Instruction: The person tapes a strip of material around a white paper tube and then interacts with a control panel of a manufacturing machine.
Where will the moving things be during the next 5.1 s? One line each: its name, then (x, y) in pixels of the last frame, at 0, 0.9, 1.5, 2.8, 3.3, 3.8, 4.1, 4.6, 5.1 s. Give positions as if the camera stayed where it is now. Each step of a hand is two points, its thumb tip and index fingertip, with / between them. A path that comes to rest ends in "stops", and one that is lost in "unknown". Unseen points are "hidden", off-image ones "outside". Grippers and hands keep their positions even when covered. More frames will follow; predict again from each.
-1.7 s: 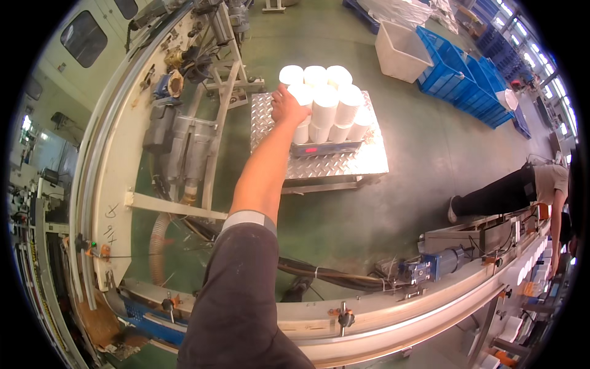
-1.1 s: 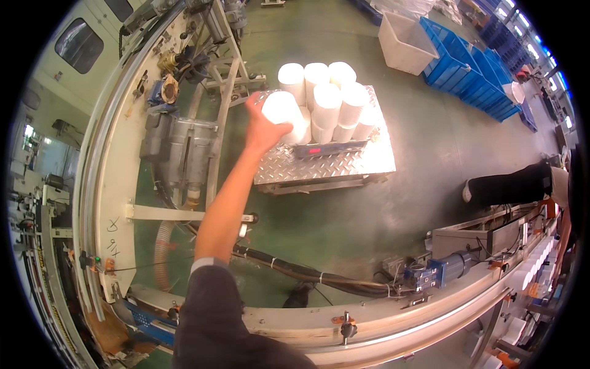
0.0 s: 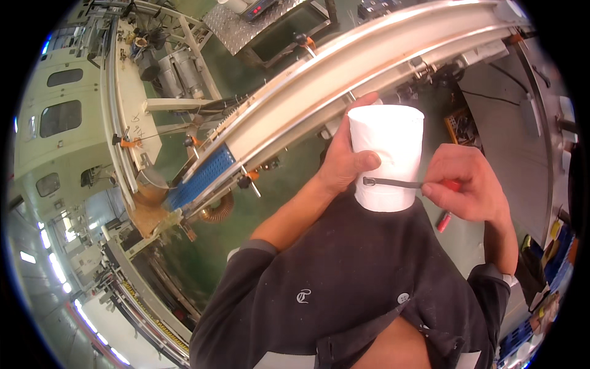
short white paper roll: (386, 157) (391, 199) (380, 199) (381, 182) (398, 154) (398, 197) (401, 201) (407, 206) (410, 205)
measuring tape with red case: (419, 185) (404, 213) (383, 205) (393, 163) (398, 194) (409, 213) (411, 217) (414, 217) (419, 215)
left hand: (381, 161)/(374, 97) (383, 214)/(390, 135) (367, 218)/(388, 149) (363, 194)/(386, 136) (388, 172)/(390, 112) (387, 207)/(415, 159) (388, 209)/(418, 162) (395, 212)/(427, 168) (400, 211)/(431, 171)
right hand: (429, 193)/(431, 191) (414, 217)/(416, 214) (393, 206)/(401, 206) (411, 167)/(413, 159) (407, 210)/(406, 212) (432, 220)/(440, 228) (434, 225)/(439, 229) (440, 226)/(443, 235) (445, 223)/(444, 233)

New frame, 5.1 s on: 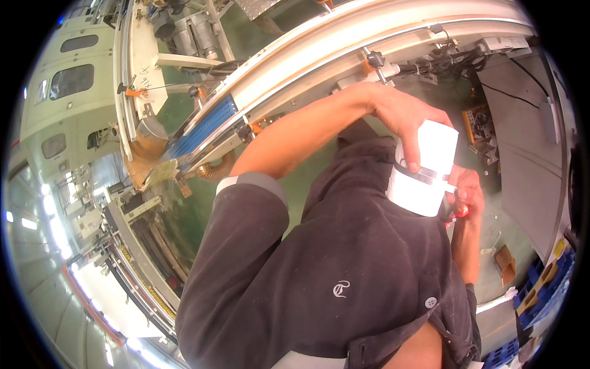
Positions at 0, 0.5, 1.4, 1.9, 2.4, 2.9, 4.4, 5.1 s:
short white paper roll: (424, 168) (442, 157) (447, 154) (450, 162) (446, 162) (443, 162) outside outside
right hand: (462, 195)/(459, 210) (460, 192)/(465, 203) (451, 185)/(456, 205) (451, 186)/(452, 206) (451, 189)/(451, 208) (452, 187)/(453, 207) (432, 152)/(430, 164) (422, 135)/(419, 146)

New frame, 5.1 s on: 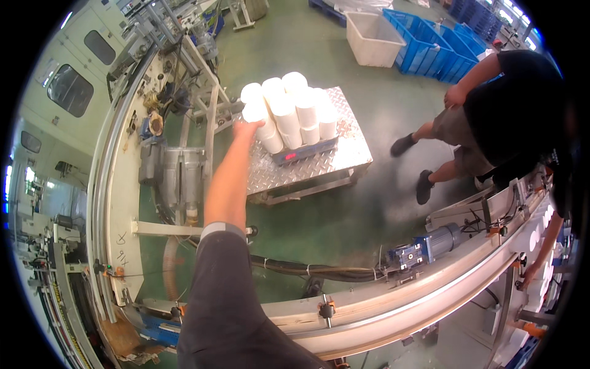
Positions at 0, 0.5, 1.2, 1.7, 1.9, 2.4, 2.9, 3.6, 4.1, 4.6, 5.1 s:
short white paper roll: (259, 119) (249, 132) hidden hidden hidden hidden hidden hidden hidden hidden hidden
measuring tape with red case: hidden hidden outside outside outside (108, 342) (89, 296) (66, 239) (55, 220) (56, 220) (64, 223)
left hand: (264, 121)/(249, 120) (287, 247)/(282, 229) outside outside outside (104, 355)/(108, 358) (90, 322)/(92, 322) (62, 247)/(63, 247) (55, 227)/(56, 225) (56, 222)/(57, 222) (59, 222)/(61, 221)
right hand: (363, 363)/(358, 368) (359, 356)/(356, 356) outside outside outside (111, 325)/(113, 324) (85, 290)/(86, 290) (68, 223)/(70, 222) (55, 213)/(55, 213) (57, 217)/(56, 219) (67, 223)/(68, 225)

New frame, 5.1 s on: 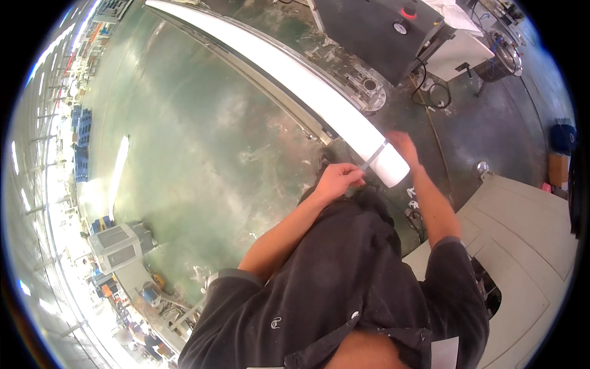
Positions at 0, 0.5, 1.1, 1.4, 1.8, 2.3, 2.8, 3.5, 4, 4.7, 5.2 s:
measuring tape with red case: (377, 153) (384, 161) (390, 157) (389, 162) (392, 155) (391, 152) (390, 153) (389, 152) stops
left hand: (362, 171)/(364, 174) (372, 167)/(369, 171) (380, 167)/(378, 167) (377, 168)/(377, 169) (378, 165)/(377, 165) (377, 164)/(374, 162) (375, 164)/(372, 162) stops
right hand: (391, 143)/(388, 136) (361, 179)/(358, 180) (402, 169)/(413, 170) (401, 160)/(407, 161) (401, 149)/(407, 147) (401, 148)/(408, 146) (400, 148)/(407, 145) (399, 147)/(404, 145) (400, 147)/(404, 145) (398, 148)/(403, 145) (395, 150)/(403, 145)

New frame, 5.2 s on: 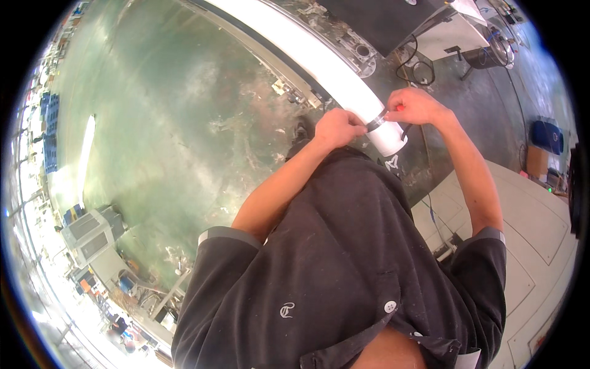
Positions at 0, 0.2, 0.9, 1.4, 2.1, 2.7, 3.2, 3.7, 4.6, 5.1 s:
measuring tape with red case: (377, 122) (383, 120) (419, 182) (476, 82) outside outside outside outside outside outside
left hand: (362, 132)/(358, 129) (364, 127)/(359, 124) (398, 146)/(388, 127) (396, 125)/(388, 101) (374, 95)/(323, 94) (374, 96)/(326, 91) (373, 93)/(325, 86) (371, 100)/(325, 86) (373, 100)/(324, 89) (373, 101)/(324, 91)
right hand: (389, 119)/(397, 115) (390, 120)/(399, 116) (412, 173)/(416, 174) (461, 69)/(465, 71) outside outside outside outside outside outside

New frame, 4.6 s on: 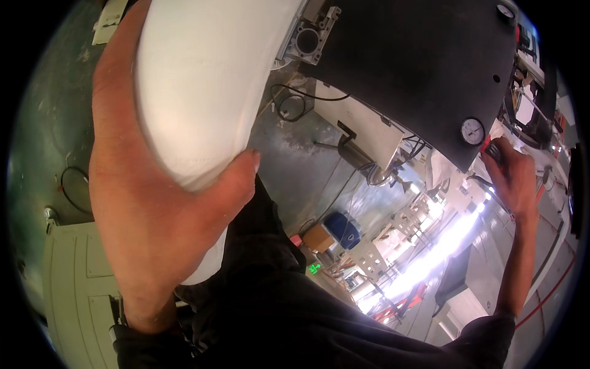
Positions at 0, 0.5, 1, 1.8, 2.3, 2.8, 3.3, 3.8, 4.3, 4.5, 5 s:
measuring tape with red case: (487, 186) (503, 183) (488, 183) (483, 178) (489, 181) (509, 179) (499, 180) (500, 172) (481, 172) (475, 166) (475, 102)
black regulator knob with red collar: (491, 149) (492, 151) (492, 149) (490, 144) (492, 147) (492, 148) (489, 141) (487, 139) (475, 130) (469, 121) (448, 103)
left hand: (233, 158)/(160, 5) (231, 158)/(156, 10) (228, 157)/(153, 10) (479, 151)/(462, 109) (479, 144)/(470, 114) (479, 143)/(470, 115) (477, 140)/(468, 111) (476, 141)/(466, 107) (471, 138)/(462, 104) (461, 139)/(453, 105) (232, 152)/(163, 102)
right hand: (488, 156)/(496, 153) (494, 139)/(487, 164) (489, 155)/(494, 150) (487, 150)/(493, 147) (488, 156)/(494, 148) (497, 133)/(492, 163) (489, 144)/(488, 155) (495, 132)/(485, 156) (485, 138)/(478, 148) (482, 132)/(474, 141) (493, 87)/(473, 91)

